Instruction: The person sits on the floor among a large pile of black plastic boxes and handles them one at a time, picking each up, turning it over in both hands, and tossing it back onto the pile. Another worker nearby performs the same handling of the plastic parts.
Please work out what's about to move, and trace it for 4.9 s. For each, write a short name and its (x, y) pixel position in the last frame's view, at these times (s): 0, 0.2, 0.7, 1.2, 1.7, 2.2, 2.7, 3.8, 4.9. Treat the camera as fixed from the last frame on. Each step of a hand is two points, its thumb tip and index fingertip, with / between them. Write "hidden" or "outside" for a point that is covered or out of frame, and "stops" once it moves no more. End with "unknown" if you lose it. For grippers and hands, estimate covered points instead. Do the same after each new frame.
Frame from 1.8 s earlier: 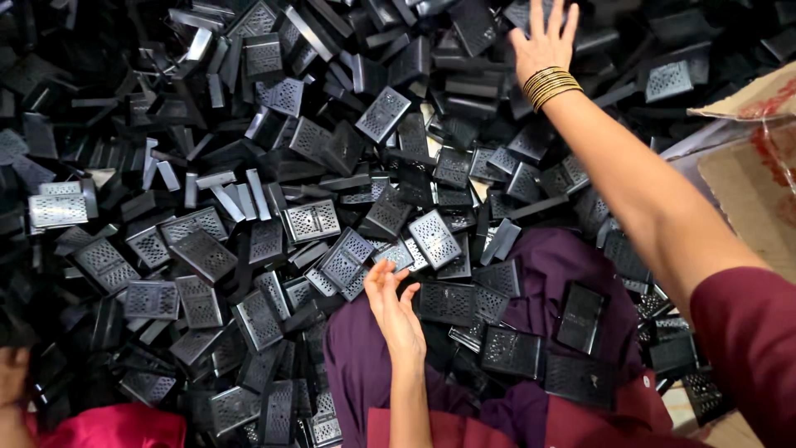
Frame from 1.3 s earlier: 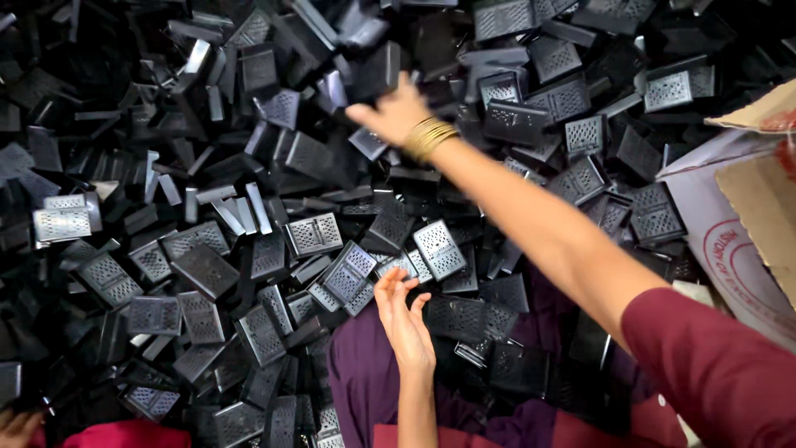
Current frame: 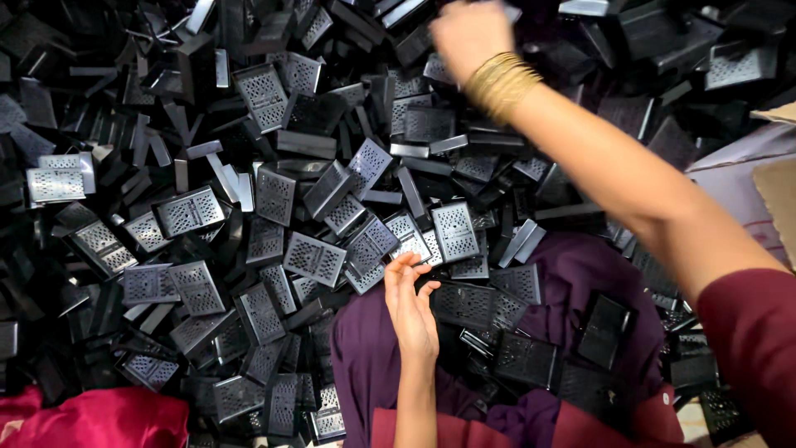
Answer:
left hand: (407, 271)/(410, 257) (403, 271)/(408, 259) (405, 270)/(412, 259) (412, 266)/(420, 257) (356, 291)/(380, 259) (363, 284)/(384, 258) (359, 287)/(381, 263) (365, 284)/(385, 262) (347, 279)/(368, 255)
right hand: (443, 31)/(448, 35) (354, 98)/(359, 92) (372, 104)/(378, 61) (355, 80)/(332, 47) (365, 185)/(340, 186) (423, 138)/(411, 133) (369, 146)/(370, 111) (375, 79)/(401, 46) (542, 276)/(519, 264)

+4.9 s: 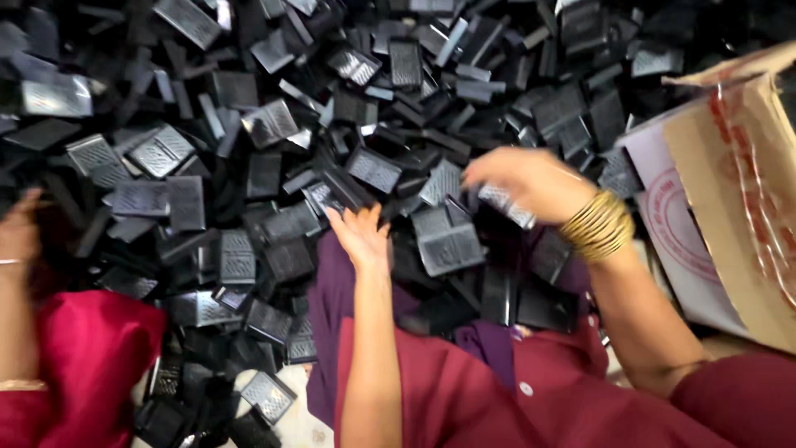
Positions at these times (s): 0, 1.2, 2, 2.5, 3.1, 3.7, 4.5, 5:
black perforated plastic box: hidden hidden (506, 171) (417, 192) (424, 258) (446, 249) (421, 251) (431, 250)
left hand: (328, 213)/(348, 205) (350, 259)/(342, 246) (443, 267)/(437, 248) (379, 251)/(375, 244) (382, 245)/(364, 221) (413, 248)/(395, 218) (390, 253)/(416, 227) (401, 246)/(407, 213)
right hand: (495, 193)/(477, 183) (485, 202)/(471, 181) (528, 201)/(532, 186) (445, 199)/(436, 182) (455, 279)/(445, 240) (463, 227)/(452, 218) (431, 247)/(433, 233) (433, 288)/(439, 243)

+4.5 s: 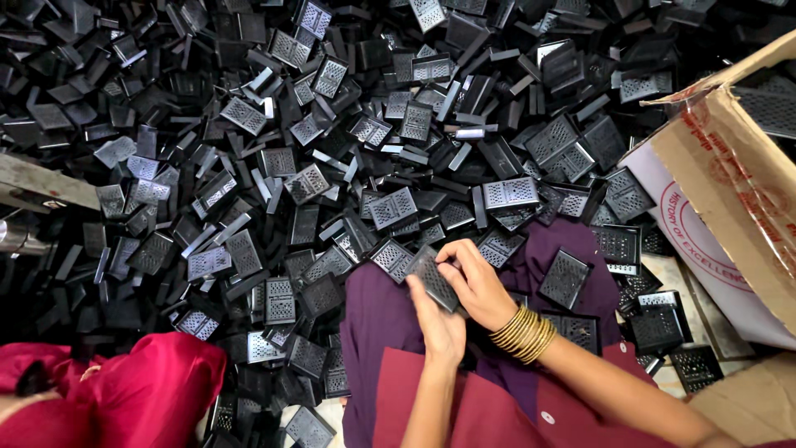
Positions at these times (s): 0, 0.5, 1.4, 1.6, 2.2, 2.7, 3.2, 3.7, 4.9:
black perforated plastic box: (434, 279) (442, 277) (439, 287) (439, 281) (438, 287) (438, 287) (433, 292) (430, 288) (410, 293)
left hand: (407, 283)/(431, 259) (414, 274)/(419, 246) (410, 276)/(411, 250) (405, 276)/(408, 249) (406, 276)/(409, 250) (406, 274)/(411, 251) (393, 278)/(403, 250) (395, 277)/(402, 249) (367, 287)/(392, 295)
right hand: (441, 273)/(442, 261) (446, 312)/(450, 271) (441, 312)/(426, 260) (440, 303)/(431, 250) (436, 308)/(426, 257) (434, 309)/(426, 257) (436, 315)/(423, 263) (432, 312)/(420, 260) (431, 314)/(426, 287)

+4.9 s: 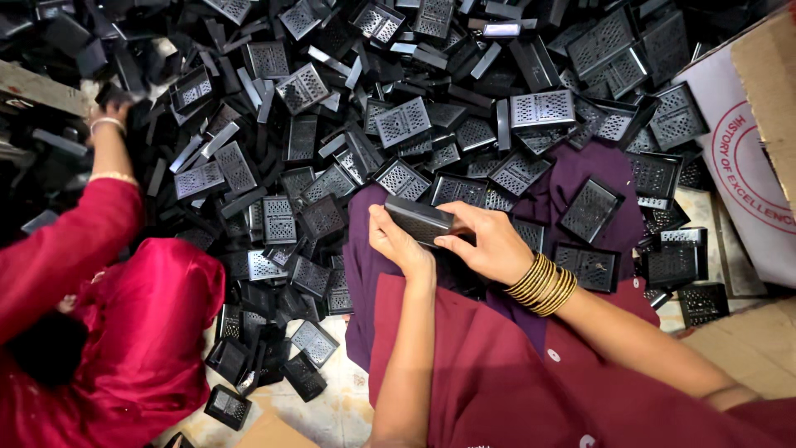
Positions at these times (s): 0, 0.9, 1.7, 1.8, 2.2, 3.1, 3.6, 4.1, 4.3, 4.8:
black perforated plastic box: (419, 219) (429, 223) (646, 120) hidden hidden hidden hidden hidden hidden hidden
black perforated plastic box: (542, 109) (542, 109) (542, 109) (542, 109) (547, 103) (560, 130) (431, 226) (438, 195) (440, 197) (440, 209)
left hand: (372, 211)/(398, 220) (381, 224)/(417, 216) (346, 238)/(378, 204) (346, 232)/(376, 203) (385, 206)/(375, 194) (467, 207)/(462, 203) (382, 203)/(411, 189) (403, 198)/(410, 166) (414, 201)/(414, 168) (411, 203)/(415, 170)
right hand: (441, 243)/(437, 213) (462, 234)/(457, 213) (552, 179)/(548, 146) (591, 147)/(580, 115) (480, 126)/(468, 117) (543, 165)/(568, 129) (464, 259)/(444, 213) (457, 222)/(463, 162) (444, 232)/(444, 172) (443, 244)/(440, 185)

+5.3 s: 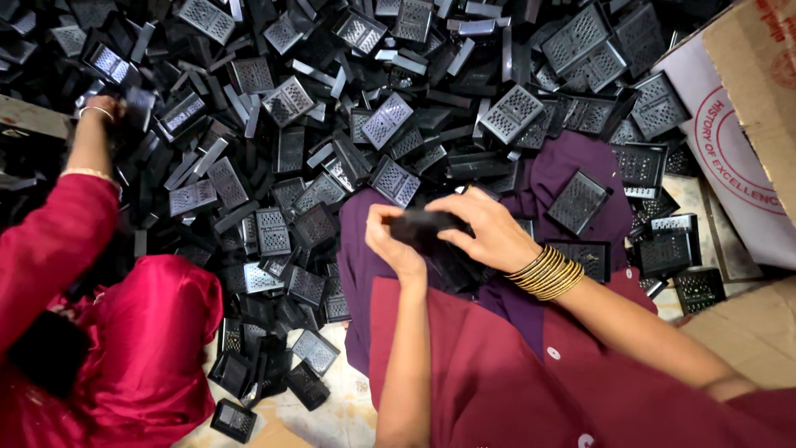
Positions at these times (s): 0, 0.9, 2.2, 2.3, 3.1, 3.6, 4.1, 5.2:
black perforated plastic box: hidden hidden hidden hidden hidden (444, 209) (374, 203) (441, 199)
black perforated plastic box: hidden hidden (397, 72) (427, 69) (532, 223) (525, 203) (489, 218) hidden
left hand: (371, 215)/(396, 214) (366, 207)/(393, 227) (377, 185)/(392, 190) (376, 183)/(393, 189) (353, 105)/(328, 96) (425, 200)/(404, 176) (335, 212)/(346, 170) (406, 196)/(420, 164)
right hand: (441, 238)/(433, 204) (445, 239)/(451, 219) (402, 89)/(402, 55) (426, 85)/(433, 53) (520, 213)/(507, 198) (533, 173)/(526, 170) (470, 178)/(465, 178) (442, 227)/(434, 163)

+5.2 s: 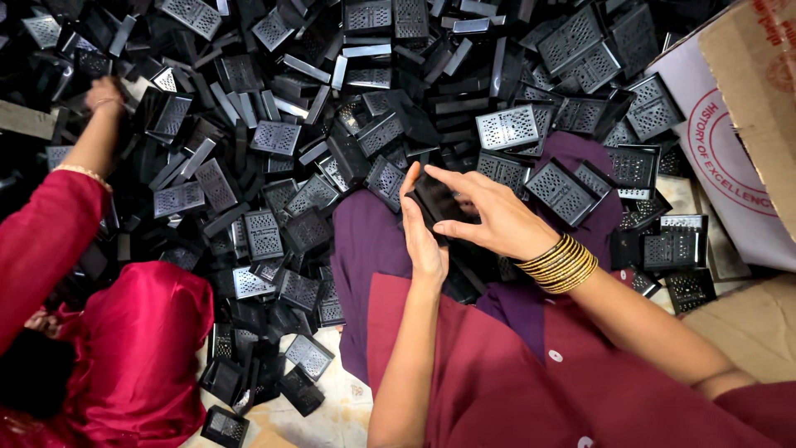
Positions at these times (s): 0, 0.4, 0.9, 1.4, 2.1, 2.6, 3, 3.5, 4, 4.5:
black perforated plastic box: (437, 203) (434, 209) (431, 230) (437, 195) hidden hidden hidden hidden hidden hidden
left hand: (401, 200)/(415, 166) (401, 199)/(415, 167) (373, 210)/(397, 216) (336, 242)/(373, 219) (325, 232)/(349, 212) (335, 223)/(364, 209) (339, 215)/(368, 205) (336, 216)/(363, 208) (346, 209)/(373, 204) (347, 206)/(371, 203)
right hand: (438, 232)/(430, 167) (437, 238)/(428, 175) (447, 243)/(433, 203) (471, 210)/(474, 183) (484, 203)/(485, 186) (415, 208)/(417, 195) (372, 139)/(369, 134) (350, 83)/(354, 78) (368, 82)/(369, 85) (364, 103)/(368, 38)

